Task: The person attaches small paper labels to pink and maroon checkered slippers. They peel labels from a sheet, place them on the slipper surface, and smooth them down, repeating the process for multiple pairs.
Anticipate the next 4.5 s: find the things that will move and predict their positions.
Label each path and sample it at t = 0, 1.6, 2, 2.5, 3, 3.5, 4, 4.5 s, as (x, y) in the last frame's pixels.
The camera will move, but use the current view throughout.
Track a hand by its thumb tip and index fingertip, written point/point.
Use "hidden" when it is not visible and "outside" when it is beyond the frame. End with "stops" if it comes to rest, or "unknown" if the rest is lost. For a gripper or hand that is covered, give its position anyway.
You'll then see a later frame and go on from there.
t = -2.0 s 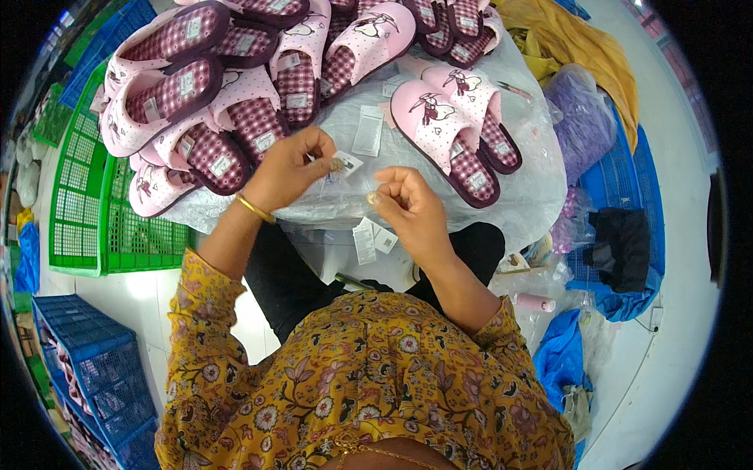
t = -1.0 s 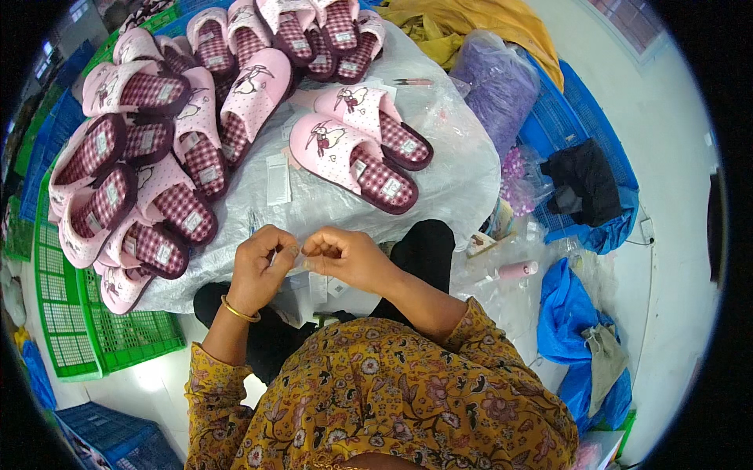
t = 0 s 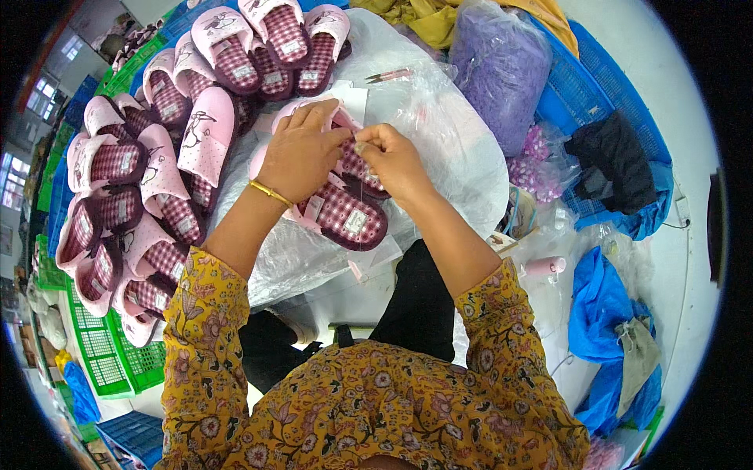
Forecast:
bunch of paper tags on a string: (367, 263) (369, 260) (377, 275) (330, 265) (334, 265) (340, 266) stops
pink slipper with checkered insole: (347, 147) (332, 144) (335, 140) (322, 143) (329, 141) stops
left hand: (335, 149)/(343, 135) (322, 166)/(323, 160) (315, 152)/(314, 145) (308, 186)/(308, 175) (316, 184)/(317, 177) (319, 186)/(322, 178) stops
right hand: (357, 148)/(359, 141) (345, 169)/(347, 156) (336, 156)/(332, 147) (336, 170)/(336, 162) (334, 182)/(338, 170) (336, 183)/(337, 170) stops

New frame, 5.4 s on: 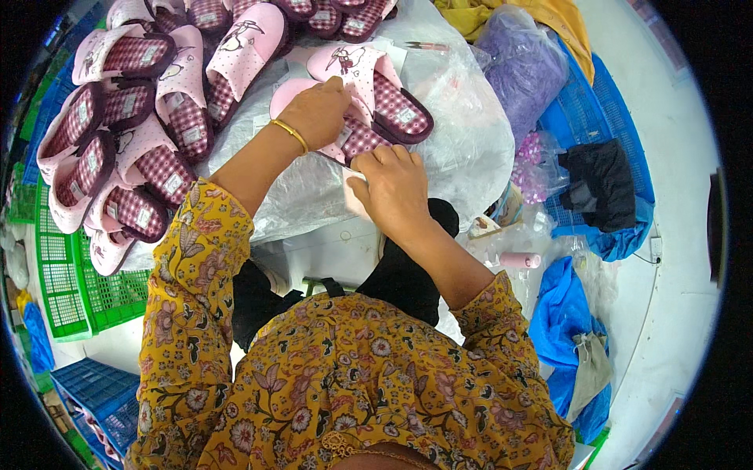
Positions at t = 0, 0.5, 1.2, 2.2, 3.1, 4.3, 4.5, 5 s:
bunch of paper tags on a string: (354, 194) (369, 163) (366, 170) (366, 169) (372, 171) hidden hidden hidden
pink slipper with checkered insole: (347, 135) (339, 131) (329, 131) (329, 131) (334, 126) hidden hidden hidden
pink slipper with checkered insole: (371, 90) (369, 82) (364, 77) (364, 77) (365, 74) hidden hidden hidden
pink slipper with checkered insole: (295, 8) (295, 8) (295, 8) (295, 8) (295, 8) (295, 8) outside (332, 17)
pink slipper with checkered insole: (351, 4) (351, 4) (351, 4) (351, 4) (351, 4) outside outside outside
left hand: (333, 113)/(343, 101) (358, 112)/(360, 101) (365, 115)/(373, 112) (365, 121)/(369, 116) (284, 130)/(282, 128) (285, 139)/(284, 133) (285, 140)/(284, 134) (282, 128)/(272, 112)
right hand: (353, 183)/(363, 172) (390, 119)/(405, 119) (376, 120)/(388, 117) (377, 129)/(377, 122) (370, 107)/(359, 85) outside outside (402, 21)/outside

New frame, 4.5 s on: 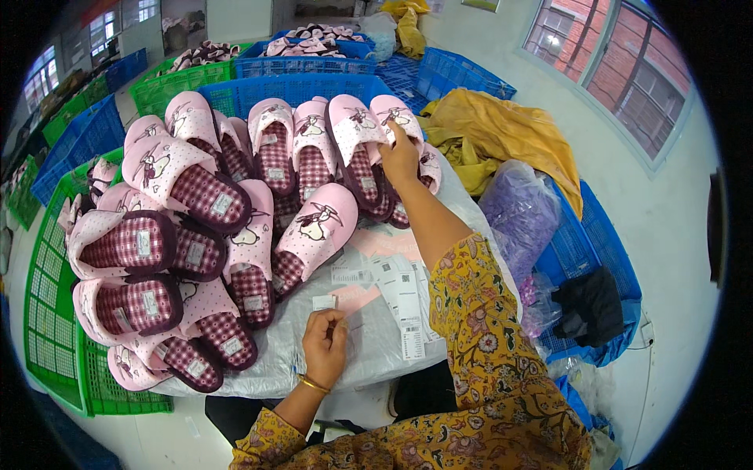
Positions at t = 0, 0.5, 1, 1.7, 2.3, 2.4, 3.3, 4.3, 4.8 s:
pink slipper with checkered insole: (358, 147) (421, 232) (307, 328) (304, 332) (315, 340) stops
pink slipper with checkered insole: (398, 132) (470, 206) (366, 299) (368, 314) stops
pink paper tag: hidden hidden hidden hidden hidden (431, 245) (462, 314) (465, 340) (471, 357)
thin tag string: hidden hidden hidden hidden hidden hidden hidden (476, 376) (462, 383)
left hand: (342, 322)/(342, 316) (340, 310)/(331, 292) (268, 321)/(260, 305) (260, 336)/(255, 318) (254, 344)/(246, 324) (284, 350)/(275, 330) (465, 299)/(462, 304) (470, 330)/(466, 332) (466, 363)/(469, 357)
right hand: (382, 145)/(393, 120) (458, 232)/(468, 203) (334, 327)/(344, 292) (414, 246)/(408, 233) (440, 241)/(439, 238) (451, 249)/(450, 244) (450, 356)/(452, 350) (485, 365)/(486, 349) (473, 362)/(476, 353)

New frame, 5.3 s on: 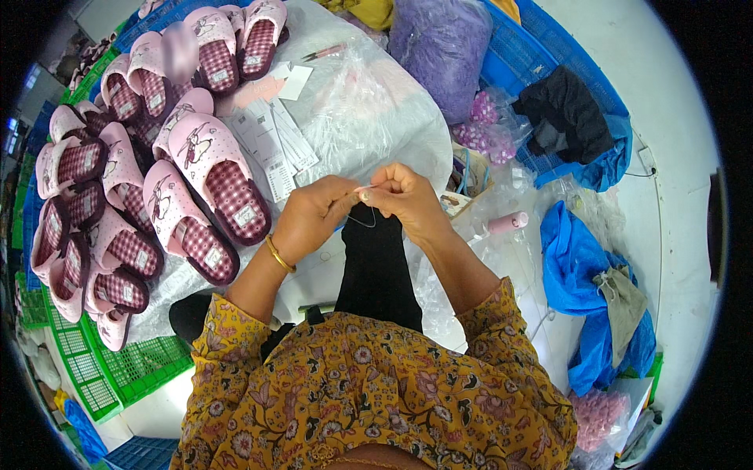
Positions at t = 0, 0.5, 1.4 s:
pink paper tag: (364, 190) (356, 221) (346, 242)
thin tag string: (366, 223) (384, 262) (368, 262)
left hand: (355, 200)/(359, 191) (352, 221)/(350, 222) (282, 197)/(283, 183)
right hand: (363, 195)/(371, 189) (354, 235)/(363, 223) (344, 218)/(345, 215)

